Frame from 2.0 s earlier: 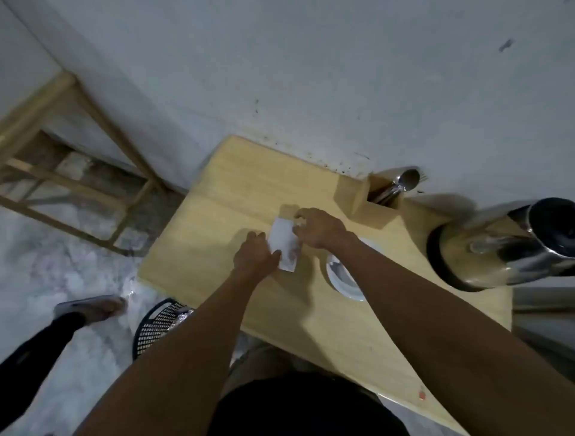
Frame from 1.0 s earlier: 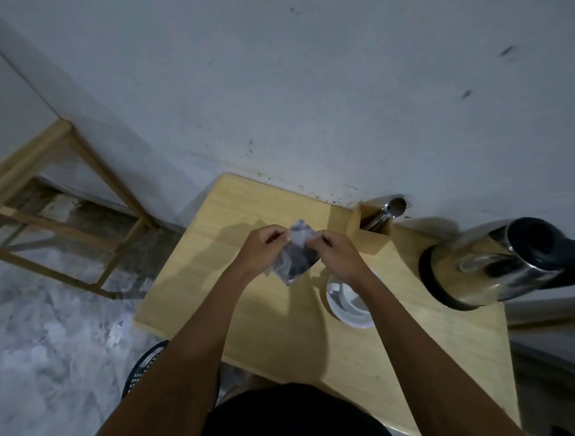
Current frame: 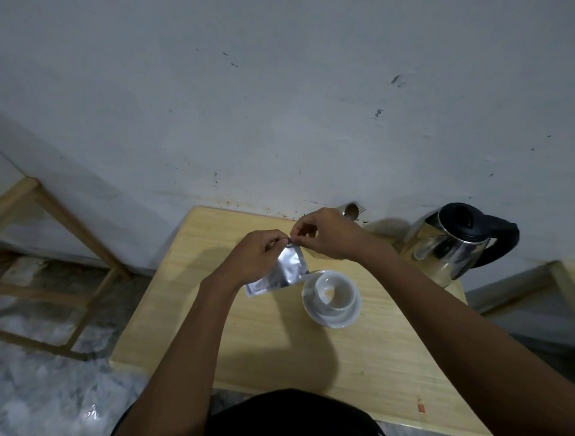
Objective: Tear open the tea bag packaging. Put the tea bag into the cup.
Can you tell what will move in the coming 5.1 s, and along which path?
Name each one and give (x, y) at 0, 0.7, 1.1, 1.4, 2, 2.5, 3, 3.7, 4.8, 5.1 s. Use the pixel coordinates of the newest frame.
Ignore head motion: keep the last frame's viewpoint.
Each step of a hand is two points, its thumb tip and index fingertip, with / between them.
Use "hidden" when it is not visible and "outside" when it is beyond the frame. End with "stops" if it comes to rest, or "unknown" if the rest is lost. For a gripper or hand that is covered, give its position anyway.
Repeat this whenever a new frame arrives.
silver foil tea sachet: (280, 268) (285, 251) (286, 247) (291, 245) (290, 248) (284, 239) (269, 236) (258, 249) (341, 285) (347, 290)
narrow foil strip: hidden hidden hidden hidden hidden hidden (303, 228) (281, 277) (255, 287) (255, 287)
left hand: (283, 241)/(293, 247) (285, 217)/(293, 227) (288, 212)/(299, 221) (289, 210)/(299, 217) (293, 208)/(302, 217) (287, 207)/(286, 225) (266, 203)/(275, 214) (255, 224)/(261, 230) (339, 261)/(322, 270) (347, 263)/(337, 282)
right hand: (290, 240)/(291, 241) (294, 219)/(292, 221) (300, 216)/(300, 221) (296, 222)/(299, 221) (305, 219)/(302, 218) (301, 207)/(300, 218) (313, 236)/(310, 238) (278, 260)/(279, 264) (336, 321)/(354, 285) (365, 312)/(364, 304)

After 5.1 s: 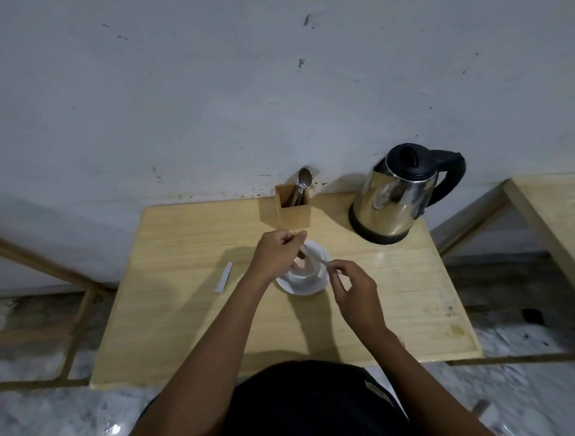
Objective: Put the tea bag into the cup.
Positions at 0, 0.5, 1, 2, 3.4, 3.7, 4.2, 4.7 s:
silver foil tea sachet: (310, 257) (309, 248) (302, 251) (305, 245) stops
left hand: (304, 230)/(299, 251) (281, 266)/(282, 262) (286, 255)/(285, 240) (290, 251)/(291, 254) (295, 245)/(296, 248) (297, 247)/(297, 247) (293, 242)/(293, 242) (295, 241)/(294, 239)
right hand: (332, 274)/(329, 266) (329, 252)/(328, 248) (320, 247)/(317, 244) (325, 238)/(323, 234) (317, 242)/(315, 241) (320, 241)/(317, 238) (320, 245)/(318, 244) (316, 248)/(313, 249)

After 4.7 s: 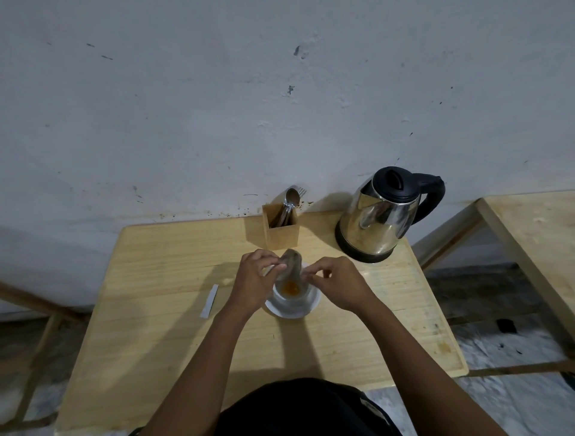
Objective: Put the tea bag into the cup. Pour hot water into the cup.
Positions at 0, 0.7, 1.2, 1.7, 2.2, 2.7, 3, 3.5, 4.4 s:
silver foil tea sachet: (291, 265) (294, 265) (286, 272) (266, 269) (241, 294) (240, 293) (235, 293) stops
left hand: (284, 264)/(283, 261) (268, 258)/(269, 263) (275, 269)/(275, 284) (256, 266)/(258, 279) (231, 293)/(224, 291) (243, 301)/(237, 294) (266, 281)/(269, 280) (271, 278)/(275, 289) (272, 281)/(273, 284)
right hand: (306, 271)/(303, 271) (317, 267)/(314, 264) (316, 284)/(306, 268) (294, 277)/(289, 282) (277, 302)/(295, 267) (277, 301)/(298, 265) (314, 273)/(319, 263) (416, 215)/(417, 210) (415, 167)/(423, 196)

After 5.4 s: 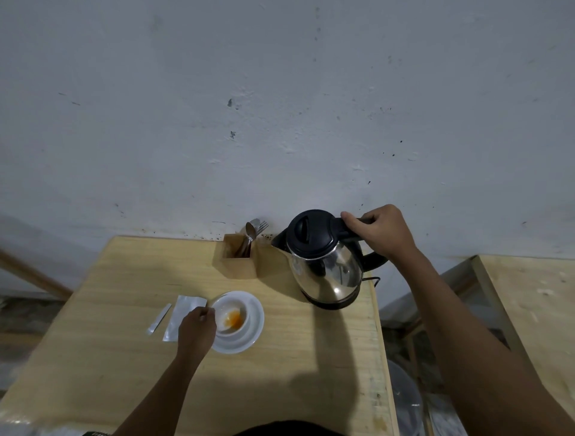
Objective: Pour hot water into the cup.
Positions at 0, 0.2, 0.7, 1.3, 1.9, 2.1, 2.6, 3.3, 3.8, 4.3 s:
steel electric kettle: (323, 257) (315, 267) (300, 295) (291, 303) (294, 297) (295, 297) (300, 300) (301, 305) (301, 304) (297, 301)
left hand: (210, 310)/(216, 323) (211, 309)/(216, 317) (209, 312)/(215, 314) (210, 310)/(214, 308) stops
right hand: (342, 215)/(374, 240) (317, 220)/(359, 236) (256, 252)/(284, 250) (233, 280)/(257, 269) (231, 275)/(257, 262) (231, 274)/(257, 261) (235, 275)/(262, 265) (235, 281)/(262, 270) (235, 279)/(262, 268) (241, 274)/(266, 265)

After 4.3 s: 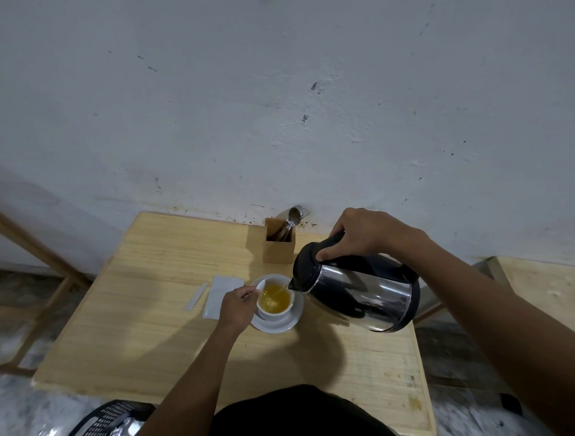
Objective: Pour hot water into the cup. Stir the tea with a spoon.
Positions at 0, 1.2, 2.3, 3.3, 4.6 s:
steel electric kettle: (354, 285) (366, 248) (371, 250) (385, 250) (385, 250)
metal spoon: hidden hidden hidden (292, 222) (299, 307)
right hand: (315, 254)/(332, 248) (414, 215)/(418, 238) (435, 215)/(420, 222) (292, 222)/(295, 231) (306, 319)/(301, 325)

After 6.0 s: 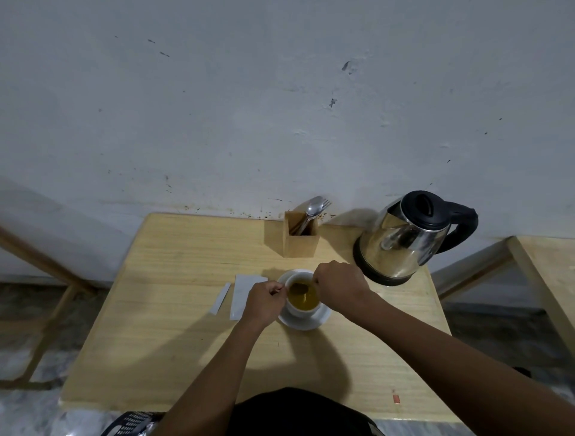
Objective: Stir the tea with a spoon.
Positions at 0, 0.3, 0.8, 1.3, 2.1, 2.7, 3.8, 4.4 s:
metal spoon: (309, 289) (315, 293) (314, 287) (313, 285) (317, 294) (327, 293) (331, 289) (350, 286)
right hand: (318, 278)/(322, 278) (324, 280)/(328, 276) (323, 276)/(330, 272) (321, 274)/(325, 272) (328, 283)/(334, 282) (342, 305)/(338, 301) (344, 307)/(340, 304) (368, 309)/(355, 310)

